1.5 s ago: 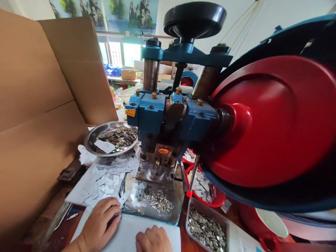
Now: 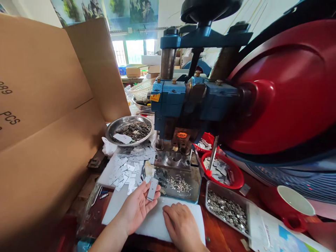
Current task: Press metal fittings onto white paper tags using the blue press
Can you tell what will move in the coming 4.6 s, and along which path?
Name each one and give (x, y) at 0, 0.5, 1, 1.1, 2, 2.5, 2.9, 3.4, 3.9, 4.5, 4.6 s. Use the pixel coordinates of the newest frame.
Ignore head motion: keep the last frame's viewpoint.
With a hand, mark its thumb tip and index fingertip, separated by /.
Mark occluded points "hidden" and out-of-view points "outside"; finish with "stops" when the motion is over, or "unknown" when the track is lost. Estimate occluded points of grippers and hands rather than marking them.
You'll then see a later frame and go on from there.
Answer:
white paper tag: (152, 189) (158, 186) (149, 182) (148, 183) (154, 182) (157, 196) (160, 197) (161, 191) (161, 189) (172, 155) (174, 153)
left hand: (147, 182)/(152, 183) (158, 187)/(158, 187) (155, 192)/(155, 195) (156, 192)/(155, 195) (156, 186)/(156, 176) (159, 190)/(160, 186) (158, 190)/(159, 188) (156, 189)/(158, 186) (156, 186)/(156, 185) (167, 155)/(168, 153) (170, 153)/(171, 151)
right hand: (167, 211)/(164, 212) (168, 211)/(165, 212) (167, 211)/(165, 213) (167, 211)/(165, 213) (193, 180)/(189, 179) (198, 189)/(193, 188) (194, 189)/(190, 188) (184, 176)/(181, 176) (182, 170)/(179, 173) (180, 151)/(177, 152) (180, 152)/(177, 153)

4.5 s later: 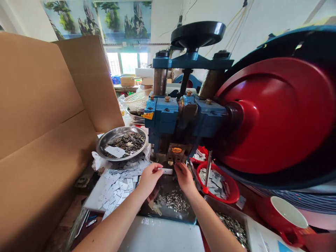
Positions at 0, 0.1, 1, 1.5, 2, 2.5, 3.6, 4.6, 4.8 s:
white paper tag: hidden hidden hidden (141, 198) (142, 195) (146, 222) (140, 230) stops
small metal fitting: hidden hidden hidden hidden hidden hidden (155, 180) (166, 165) (163, 164)
left hand: (162, 170)/(163, 168) (164, 168)/(165, 165) (161, 165)/(162, 159) (140, 204)/(144, 192) (141, 199)/(144, 191) (141, 224)/(149, 217) (154, 182)/(157, 181) (163, 164)/(164, 164) (160, 163)/(160, 163)
right hand: (175, 165)/(171, 166) (174, 166)/(172, 166) (178, 168)/(176, 165) (183, 196)/(181, 195) (183, 184)/(180, 182) (182, 183)/(180, 181) (170, 169)/(168, 168) (172, 173)/(170, 168) (171, 174)/(169, 168)

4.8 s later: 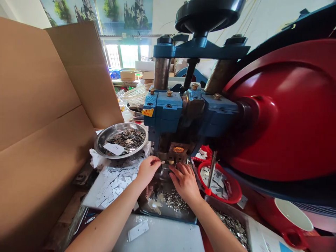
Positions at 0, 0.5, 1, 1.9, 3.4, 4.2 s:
white paper tag: (138, 230) (138, 230) (138, 230) (142, 227) (156, 201) (154, 194)
left hand: (159, 162)/(160, 162) (165, 164)/(167, 164) (164, 163)/(165, 163) (137, 230)/(141, 219) (158, 199)/(159, 201) (158, 193)/(159, 194)
right hand: (171, 173)/(169, 166) (173, 172)/(171, 167) (172, 173)/(170, 167) (209, 187)/(199, 181) (173, 172)/(171, 173) (170, 174)/(168, 166)

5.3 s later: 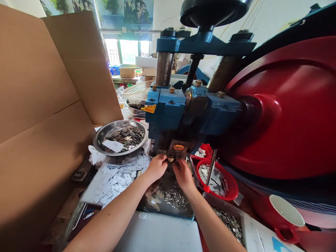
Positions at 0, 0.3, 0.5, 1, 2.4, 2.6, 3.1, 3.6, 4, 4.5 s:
small metal fitting: hidden hidden hidden (163, 190) (168, 162) (167, 162) (167, 163) (167, 163) (166, 161) hidden
left hand: (166, 162)/(171, 160) (158, 168)/(161, 167) (159, 190)/(158, 184) (159, 191)/(165, 187) (165, 162)/(167, 161) (164, 162)/(165, 160) (163, 161)/(166, 160) (164, 162)/(167, 160) (162, 160)/(165, 157) (141, 186)/(144, 184)
right hand: (174, 163)/(172, 161) (180, 169)/(178, 165) (185, 176)/(182, 174) (182, 182)/(179, 180) (172, 172)/(170, 165) (171, 171)/(169, 165) (169, 172)/(168, 165) (171, 172)/(169, 166) (174, 172)/(172, 167) (207, 188)/(197, 185)

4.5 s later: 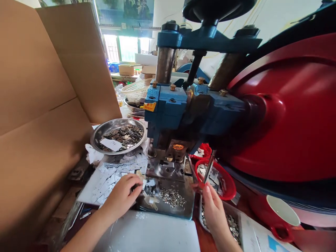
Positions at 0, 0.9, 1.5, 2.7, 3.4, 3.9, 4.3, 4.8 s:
white paper tag: hidden (130, 196) (124, 212) (159, 189) (163, 181) (167, 163) stops
left hand: (139, 185)/(142, 184) (125, 208)/(124, 205) (119, 218)/(120, 213) (153, 188)/(155, 181) (160, 183)/(163, 173) (163, 162)/(166, 159) (160, 163)/(162, 158) (158, 195)/(157, 189)
right hand: (206, 187)/(195, 184) (193, 186)/(193, 183) (169, 179)/(166, 181) (176, 177)/(172, 173) (167, 183)/(163, 183) (171, 162)/(170, 161) (175, 164)/(174, 161) (185, 178)/(181, 176)

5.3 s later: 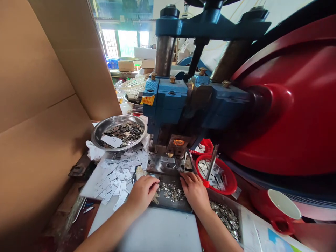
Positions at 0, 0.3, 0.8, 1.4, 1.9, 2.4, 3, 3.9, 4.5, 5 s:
small metal fitting: (159, 183) (158, 184) (160, 173) (165, 157) (165, 156) hidden hidden hidden hidden hidden
left hand: (157, 184)/(160, 183) (156, 183)/(160, 184) (157, 174)/(160, 174) (162, 156)/(164, 157) (163, 156)/(165, 155) (157, 156)/(159, 153) (157, 165)/(164, 155) (151, 171)/(162, 157) (128, 189)/(135, 183) (129, 198)/(137, 190)
right hand: (183, 177)/(180, 173) (183, 176)/(181, 176) (173, 158)/(171, 159) (170, 165)/(169, 159) (170, 166)/(168, 160) (184, 169)/(181, 166) (213, 184)/(198, 181) (215, 186)/(200, 182) (217, 185)/(200, 174) (220, 185)/(202, 172)

